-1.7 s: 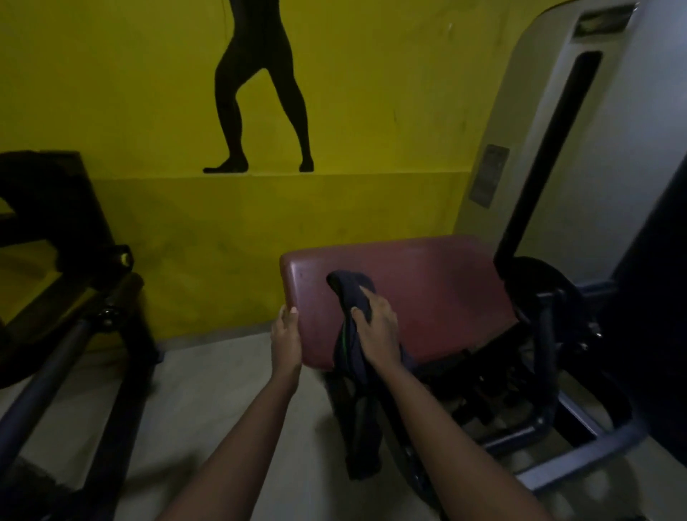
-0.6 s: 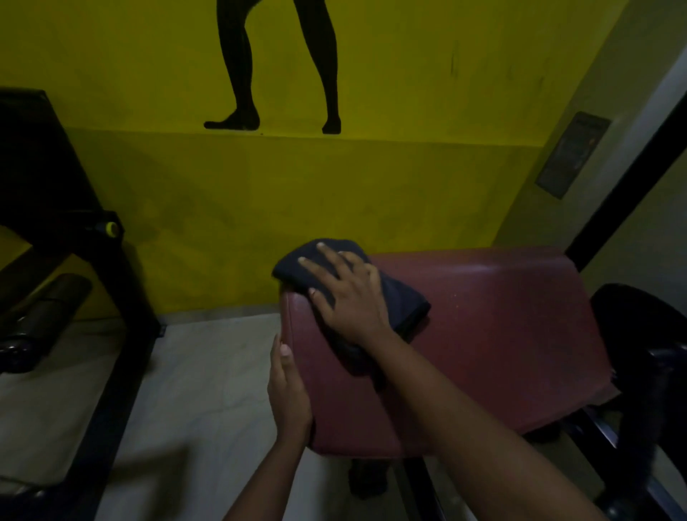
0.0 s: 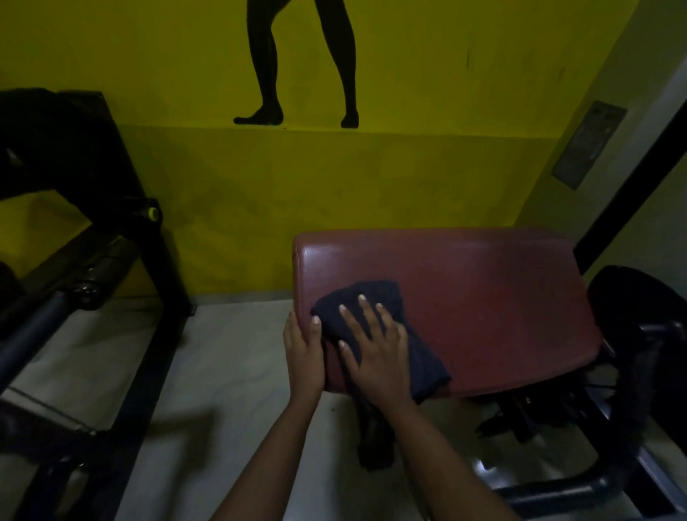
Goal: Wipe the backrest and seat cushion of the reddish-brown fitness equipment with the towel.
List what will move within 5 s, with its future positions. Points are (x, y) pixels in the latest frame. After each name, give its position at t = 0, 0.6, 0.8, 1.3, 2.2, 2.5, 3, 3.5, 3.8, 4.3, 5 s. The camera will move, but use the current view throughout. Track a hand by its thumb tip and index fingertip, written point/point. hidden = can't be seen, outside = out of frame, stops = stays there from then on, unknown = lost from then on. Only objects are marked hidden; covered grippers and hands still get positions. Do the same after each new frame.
dark gray and green towel: (378, 338) (449, 342) (494, 299) (491, 264) (585, 292) (526, 267) (556, 249) (573, 282) (579, 308) (548, 371) (374, 409)
left hand: (318, 318)/(298, 308) (410, 320)/(384, 292) (409, 323)/(385, 290) (412, 321)/(385, 291) (482, 314)/(466, 280) (482, 315)/(465, 281) (516, 302)/(512, 268) (516, 304)/(514, 270) (518, 305)/(513, 270) (484, 332)/(487, 303) (363, 360)/(373, 332)
right hand: (349, 339)/(354, 305) (419, 341)/(418, 308) (455, 288)/(462, 261) (457, 250)/(456, 226) (535, 281)/(545, 256) (494, 259)/(491, 234) (547, 234)/(555, 218) (565, 262)/(573, 241) (571, 291)/(586, 270) (561, 341)/(598, 352) (406, 380)/(448, 385)

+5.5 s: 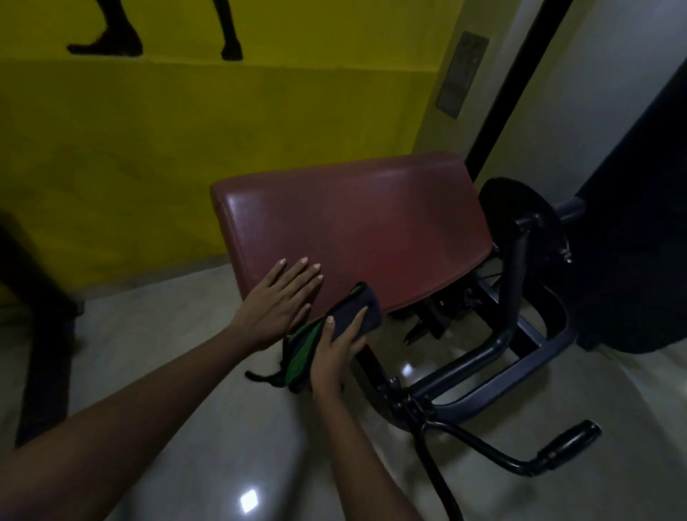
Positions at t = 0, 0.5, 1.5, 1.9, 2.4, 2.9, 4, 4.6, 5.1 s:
dark gray and green towel: (325, 337) (348, 307) (258, 212) (251, 193) (261, 226) (138, 201) (265, 129) (329, 138) (352, 144)
left hand: (307, 298)/(311, 274) (261, 371)/(237, 353) (230, 269)/(226, 270) (237, 264)/(225, 263) (177, 275)/(187, 266) (28, 214)/(37, 214) (244, 89)/(253, 96) (334, 105)/(346, 110) (376, 127)/(391, 133)
right hand: (329, 316)/(362, 305) (342, 333)/(307, 330) (223, 253)/(223, 242) (209, 219)/(208, 211) (223, 229)/(210, 214) (98, 171)/(92, 156) (281, 112)/(286, 110) (345, 124)/(356, 130) (357, 131)/(370, 144)

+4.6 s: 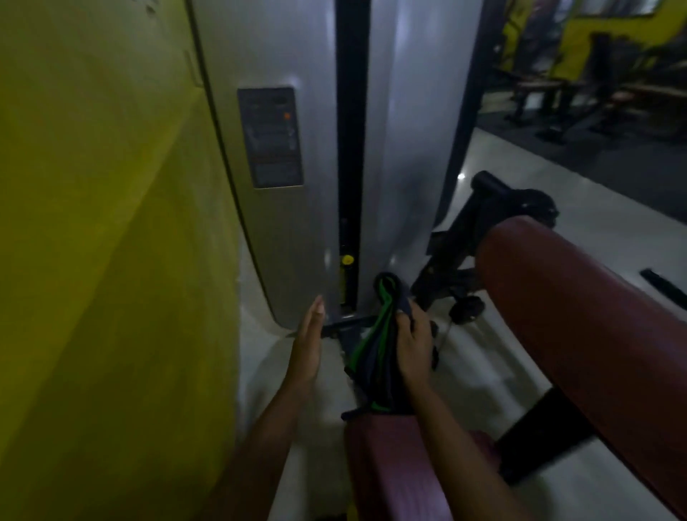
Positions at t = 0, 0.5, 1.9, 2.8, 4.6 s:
dark gray and green towel: (383, 349) (458, 316) outside outside (537, 370)
left hand: (321, 309)/(321, 293) (450, 269)/(460, 256) outside outside (571, 310)/(630, 304)
right hand: (400, 308)/(397, 298) (493, 298)/(513, 291) outside outside (540, 355)/(580, 382)

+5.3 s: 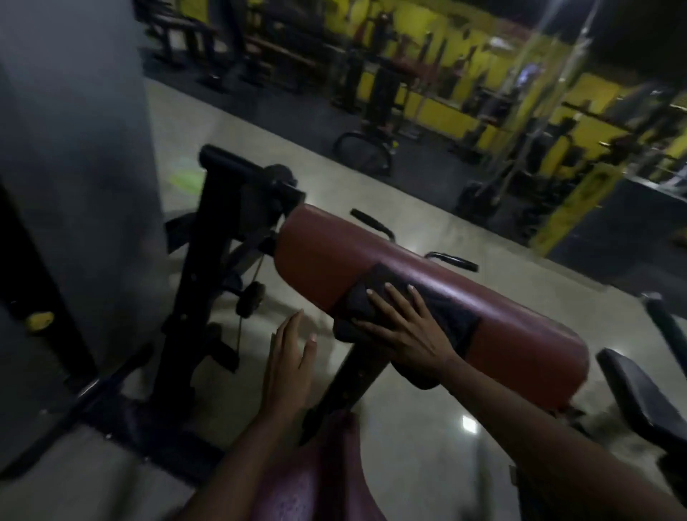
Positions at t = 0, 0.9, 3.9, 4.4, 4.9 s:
dark gray and green towel: (406, 322) (317, 248) hidden hidden (275, 269)
left hand: (313, 331)/(301, 307) (268, 285)/(250, 268) unknown
right hand: (376, 339)/(354, 313) (280, 269)/(265, 239) (325, 271)/(316, 240) unknown

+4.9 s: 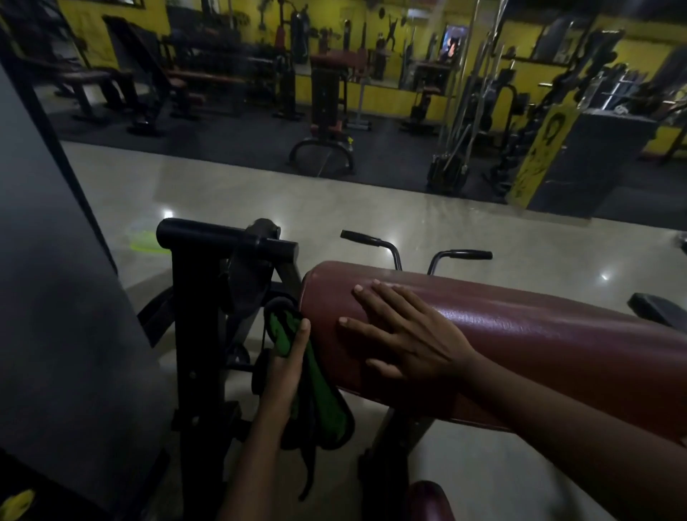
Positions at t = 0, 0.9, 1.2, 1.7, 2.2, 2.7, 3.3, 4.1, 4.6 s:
dark gray and green towel: (306, 376) (316, 329) (307, 328) (278, 459) outside outside outside outside outside
left hand: (314, 311)/(319, 325) (327, 266)/(321, 275) (307, 265)/(322, 281) (267, 369)/(301, 384) outside outside outside outside outside
right hand: (367, 355)/(346, 313) (345, 312)/(368, 278) (346, 313)/(368, 281) (325, 416)/(322, 373) outside outside outside outside outside

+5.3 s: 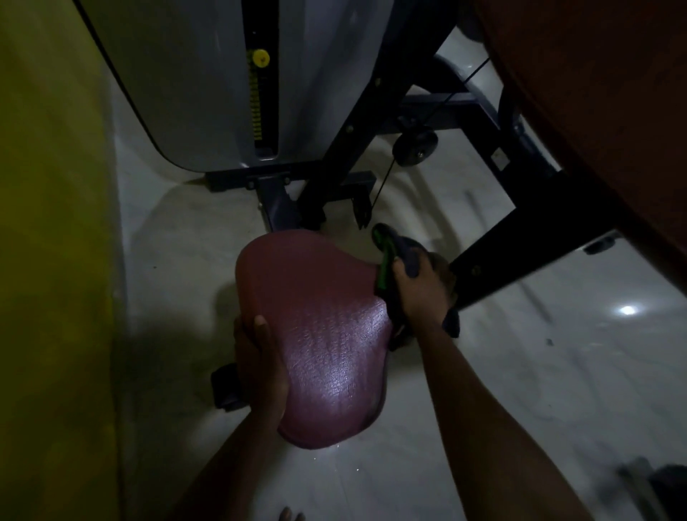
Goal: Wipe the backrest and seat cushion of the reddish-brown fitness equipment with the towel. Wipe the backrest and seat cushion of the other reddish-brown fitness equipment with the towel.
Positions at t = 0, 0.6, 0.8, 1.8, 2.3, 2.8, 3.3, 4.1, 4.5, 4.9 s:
dark gray and green towel: (408, 281) (368, 385) (387, 343) (261, 288) (328, 253) (342, 309) (329, 317) hidden hidden outside
left hand: (254, 318)/(242, 310) (249, 318)/(242, 309) (250, 321)/(244, 310) (193, 334)/(211, 329) (242, 298)/(251, 297) (240, 292)/(257, 296) (217, 299)/(229, 294) unknown
right hand: (397, 260)/(418, 249) (359, 372)/(394, 343) (374, 342)/(409, 319) (219, 317)/(232, 297) (309, 259)/(313, 229) (298, 322)/(318, 297) (331, 315)/(342, 274) unknown

